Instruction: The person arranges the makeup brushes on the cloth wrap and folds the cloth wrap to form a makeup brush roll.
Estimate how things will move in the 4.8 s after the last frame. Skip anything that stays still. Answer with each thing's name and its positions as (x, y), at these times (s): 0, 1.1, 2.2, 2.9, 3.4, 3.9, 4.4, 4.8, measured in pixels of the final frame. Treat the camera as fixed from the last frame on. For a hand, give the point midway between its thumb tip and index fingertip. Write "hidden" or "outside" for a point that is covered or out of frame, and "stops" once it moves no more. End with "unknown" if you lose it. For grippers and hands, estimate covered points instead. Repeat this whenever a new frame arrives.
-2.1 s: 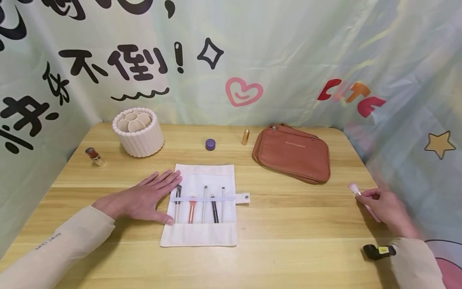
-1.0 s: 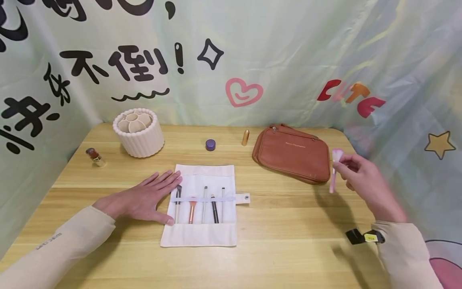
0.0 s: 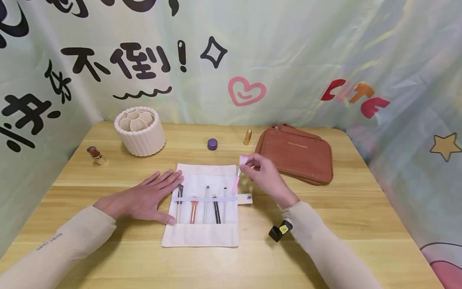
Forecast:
pink makeup brush: (239, 175) (232, 202) (231, 210) (223, 178) stops
right hand: (246, 167) (234, 190) (233, 192) (240, 202) (236, 216) (246, 199) (244, 202) (242, 213)

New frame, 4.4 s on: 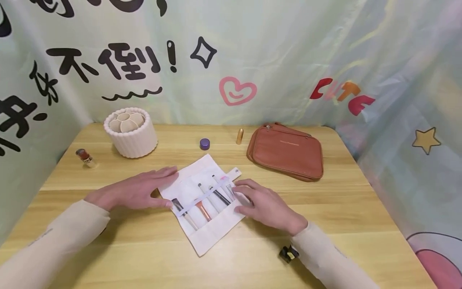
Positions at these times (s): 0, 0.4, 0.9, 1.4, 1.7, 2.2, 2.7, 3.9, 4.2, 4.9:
left hand: (178, 189) (188, 186) (178, 207) (190, 207) (191, 203) (186, 199) unknown
right hand: (237, 200) (235, 211) (243, 189) (238, 198) (236, 197) (238, 197) (239, 198) (241, 229) (242, 219) (241, 203)

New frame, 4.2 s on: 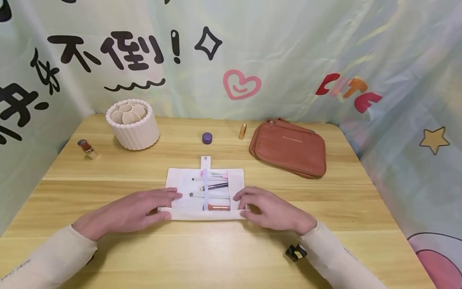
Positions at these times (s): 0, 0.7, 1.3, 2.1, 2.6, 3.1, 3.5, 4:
left hand: (173, 218) (171, 203) (172, 200) (180, 205) (176, 199) (179, 198) (180, 190) (181, 188)
right hand: (244, 215) (243, 199) (243, 195) (240, 208) (243, 201) (244, 197) (243, 190) (243, 186)

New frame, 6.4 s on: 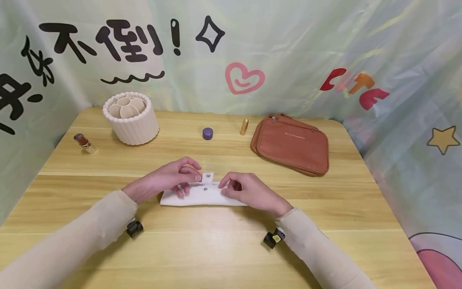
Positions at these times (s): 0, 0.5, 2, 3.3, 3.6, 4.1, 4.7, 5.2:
left hand: (204, 175) (208, 187) (207, 190) (202, 190) (195, 196) (191, 197) (192, 189) (203, 194)

